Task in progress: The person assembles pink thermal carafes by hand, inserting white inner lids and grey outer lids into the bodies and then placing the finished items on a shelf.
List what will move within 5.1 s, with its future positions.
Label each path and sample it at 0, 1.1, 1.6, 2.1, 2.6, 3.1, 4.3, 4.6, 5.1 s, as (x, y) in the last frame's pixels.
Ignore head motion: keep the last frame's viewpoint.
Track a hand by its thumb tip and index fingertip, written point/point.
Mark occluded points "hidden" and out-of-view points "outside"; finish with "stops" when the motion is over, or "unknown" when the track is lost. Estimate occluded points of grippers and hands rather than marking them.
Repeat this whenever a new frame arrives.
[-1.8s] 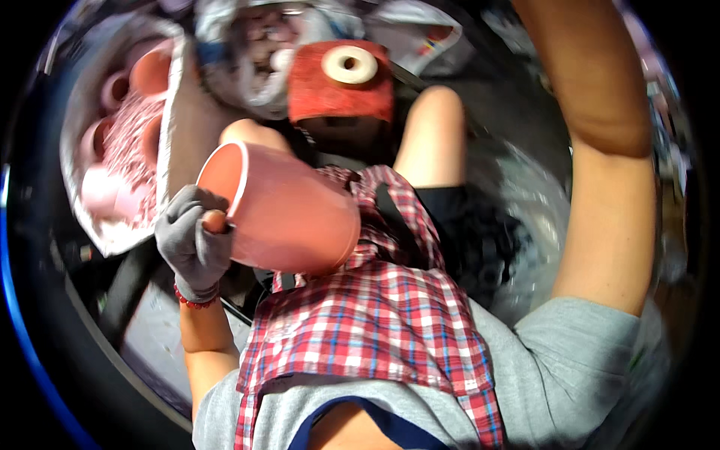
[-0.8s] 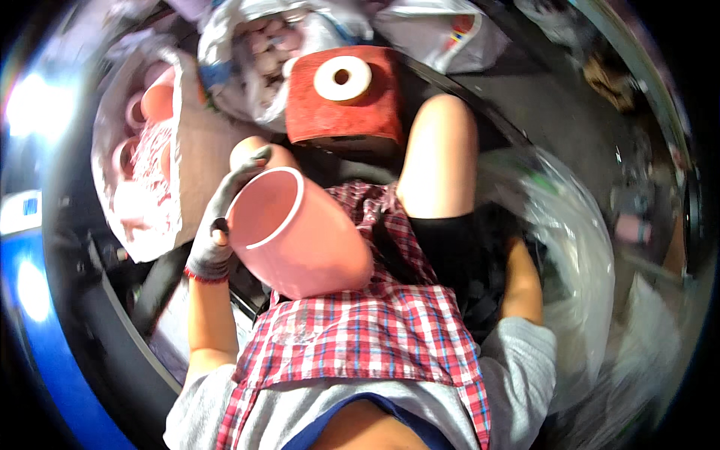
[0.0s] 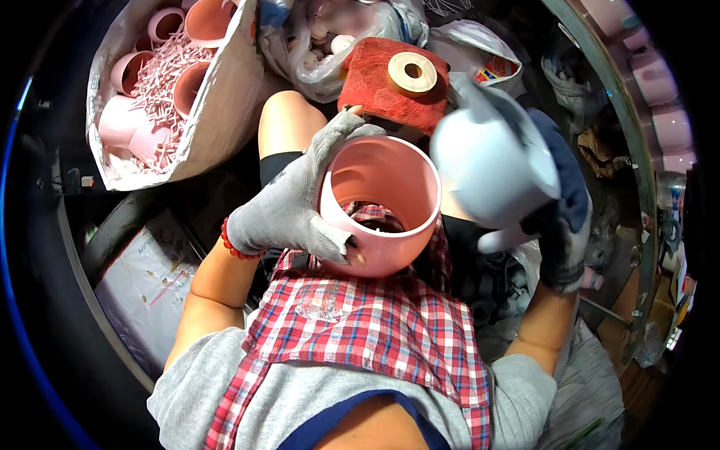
pink carafe body: (380, 208) (373, 244) (357, 232) (396, 86) (396, 93) (355, 87) (477, 25) (472, 29) (471, 28)
grey carafe top with handle: (493, 160) (386, 180) (345, 156) (396, 21) (391, 55) (317, 27) outside outside outside
wooden ring block: (412, 73) (412, 73) (419, 73) (468, 68) (413, 16) (453, 30) (431, 77) stops
left hand: (351, 270)/(353, 115) (360, 282)/(356, 145) (344, 219)/(322, 90) (404, 72)/outside (408, 89)/(379, 6) (329, 68)/(303, 34) (359, 51)/(332, 45) (356, 52)/(339, 46) (344, 34)/(330, 36)
right hand: (549, 203)/(541, 141) (430, 222)/(424, 129) (423, 76)/(424, 55) (453, 63)/(464, 46) (401, 38)/outside (440, 41)/(463, 17) (503, 39)/(499, 39) (495, 43)/(490, 41) (496, 42)/(491, 40)

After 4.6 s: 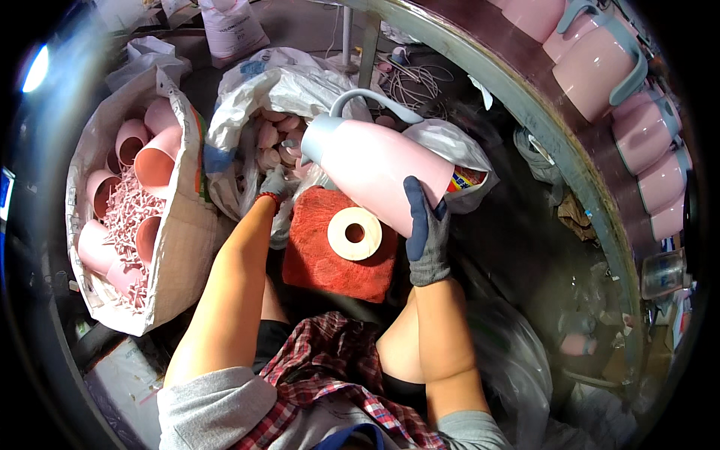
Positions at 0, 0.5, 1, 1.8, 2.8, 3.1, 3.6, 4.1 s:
pink carafe body: (388, 171) (384, 166) (299, 251) (300, 381) outside hidden outside (622, 127)
grey carafe top with handle: (322, 137) (322, 132) (190, 246) hidden outside outside hidden hidden
pink and white stopper lid: hidden (280, 177) (228, 184) (183, 369) (163, 364) (157, 362) (296, 227) hidden
left hand: (299, 182)/(284, 175) (284, 166)/(272, 167) (208, 158)/(189, 138) (204, 383)/(173, 335) outside (186, 380)/(185, 358) (100, 255)/(133, 207) (103, 302)/(99, 298)
right hand: (413, 186)/(413, 176) (416, 181)/(415, 172) (385, 229)/(389, 205) (396, 316)/(417, 285) (339, 322)/(319, 296) (344, 326)/(331, 290) (397, 389)/(407, 350) (668, 138)/(664, 122)

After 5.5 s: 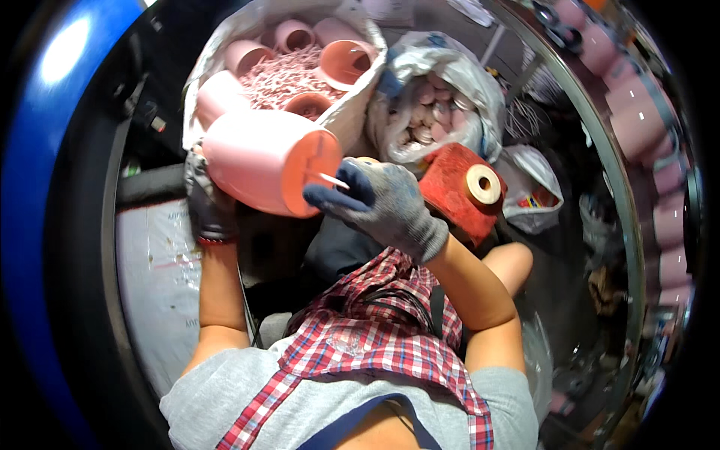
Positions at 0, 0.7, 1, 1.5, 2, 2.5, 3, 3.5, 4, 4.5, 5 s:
wooden ring block: (483, 184) (483, 184) (483, 184) (483, 184) (483, 184) (483, 184) (483, 184) (483, 184) (483, 184) (490, 176) (516, 183)
pink carafe body: (270, 163) (363, 248) (387, 261) (384, 266) (367, 253) (423, 259) (433, 273) (427, 290) (426, 296) (428, 267) (474, 183)
grey carafe top with handle: hidden hidden hidden hidden hidden (494, 362) (491, 240) (462, 242) (457, 248) (435, 207) (485, 134)
left hand: (212, 153)/(220, 147) (319, 203)/(320, 210) (354, 192)/(355, 205) (380, 193)/(396, 181) (346, 186)/(375, 183) (384, 282)/(429, 194) (412, 304)/(452, 203) (411, 304)/(442, 225) (409, 301)/(443, 223) (430, 239)/(430, 162) (480, 168)/(477, 95)
right hand: (316, 201)/(349, 195) (577, 168)/(571, 187) (537, 106)/(538, 84) (503, 368)/(506, 368) (482, 369)/(495, 370) (486, 370)/(504, 360) (516, 277)/(524, 211) (485, 281)/(489, 210) (476, 292)/(480, 216) (500, 178)/(515, 160) (516, 169)/(523, 159)

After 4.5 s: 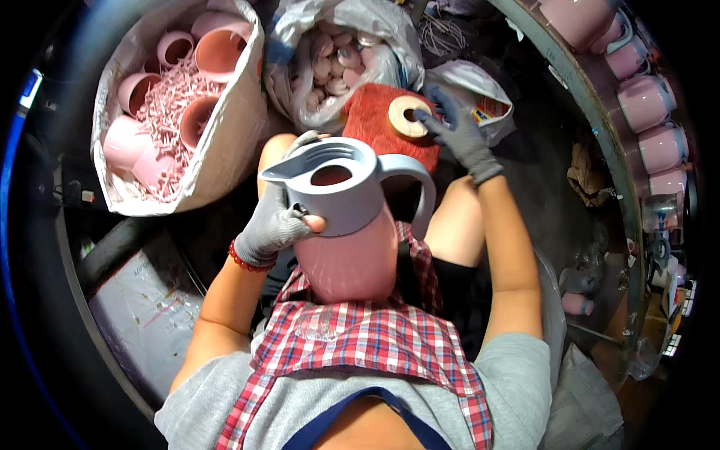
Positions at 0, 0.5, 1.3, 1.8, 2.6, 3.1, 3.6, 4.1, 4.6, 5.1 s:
wooden ring block: (409, 116) (445, 113) (432, 50) (410, 109) (422, 128) stops
pink carafe body: (347, 253) (382, 134) (385, 140) (288, 83) (477, 71) (470, 69) (438, 84) (450, 106) (443, 138) (492, 139)
grey carafe top with handle: (332, 186) (378, 76) (401, 78) (205, 69) (426, 26) (417, 28) (368, 65) (350, 85) (385, 125) (305, 111)
pink and white stopper lid: hidden hidden hidden hidden hidden (333, 65) (348, 55) (311, 74) (316, 120) (269, 114)
left hand: (326, 231)/(320, 133) (385, 115)/(355, 39) (382, 125)/(361, 61) (237, 87)/(244, 76) (365, 77)/(359, 62) (337, 70)/(329, 73) (342, 67)/(334, 57) (325, 87)/(320, 41) (330, 163)/(329, 40) (225, 72)/(302, 54)
right hand: (419, 115)/(433, 90) (439, 98)/(444, 86) (431, 47)/(439, 22) (386, 103)/(403, 78) (508, 91)/(502, 86) (499, 84)/(493, 80) (474, 98)/(474, 88) (494, 145)/(503, 120) (482, 151)/(487, 129) (572, 216)/(594, 173)

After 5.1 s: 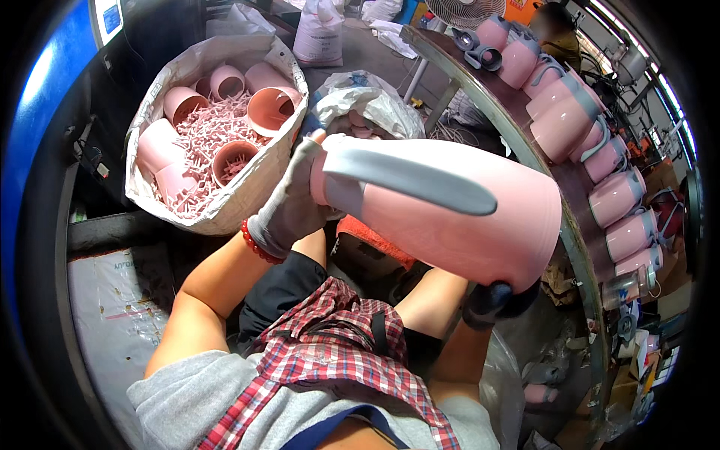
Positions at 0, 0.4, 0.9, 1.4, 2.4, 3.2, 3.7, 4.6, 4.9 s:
pink carafe body: (456, 214) (418, 234) (412, 348) (542, 123) hidden (564, 149) stops
grey carafe top with handle: (347, 180) (395, 210) (382, 382) (584, 90) hidden hidden hidden (592, 124) (592, 124)
pink and white stopper lid: (322, 174) (326, 243) (335, 349) hidden hidden hidden hidden hidden hidden
white plastic bag of lids: (362, 115) (362, 115) (362, 115) (362, 115) (322, 135) (353, 152) (353, 153) (352, 149) (355, 145)
left hand: (306, 135)/(351, 141) (399, 344)/(440, 326) (368, 394)/(449, 344) (341, 185)/(338, 155) (327, 189)/(322, 191) (349, 204)/(347, 199) (326, 198)/(324, 195) (325, 195)/(327, 190) (344, 181)/(349, 176)
right hand: (514, 272)/(537, 245) (437, 237)/(427, 221) (397, 266)/(376, 231) (594, 120)/(588, 126) (459, 181)/(476, 166) (468, 192)/(464, 186) (461, 198)/(456, 193) (443, 189)/(438, 184) (434, 190)/(428, 185)

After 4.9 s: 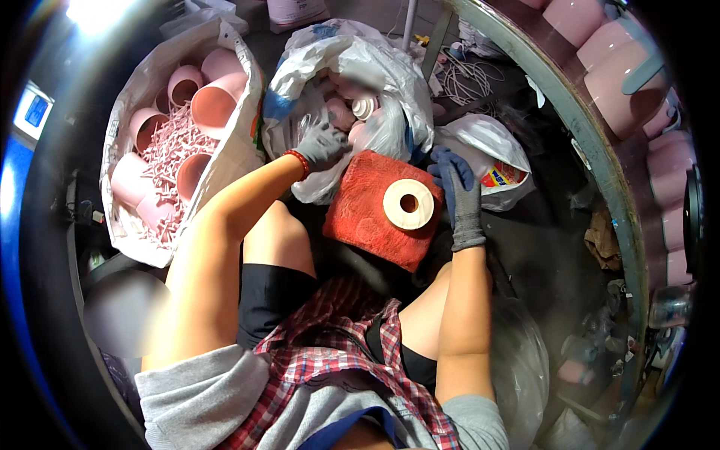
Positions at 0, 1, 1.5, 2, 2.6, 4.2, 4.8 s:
pink carafe body: hidden hidden (191, 309) (131, 284) (192, 211) (282, 319) (308, 308)
left hand: (339, 157)/(345, 148) (179, 203)/(160, 189) (183, 288)/(177, 281) (126, 296)/(114, 292) (161, 227)/(188, 189) (242, 271)/(268, 248) (258, 257)/(282, 250)
right hand: (445, 160)/(438, 152) (461, 172)/(494, 159) (460, 179)/(454, 166) (409, 198)/(396, 180) (234, 279)/(256, 272) (475, 383)/(487, 376) (476, 381)/(488, 372)

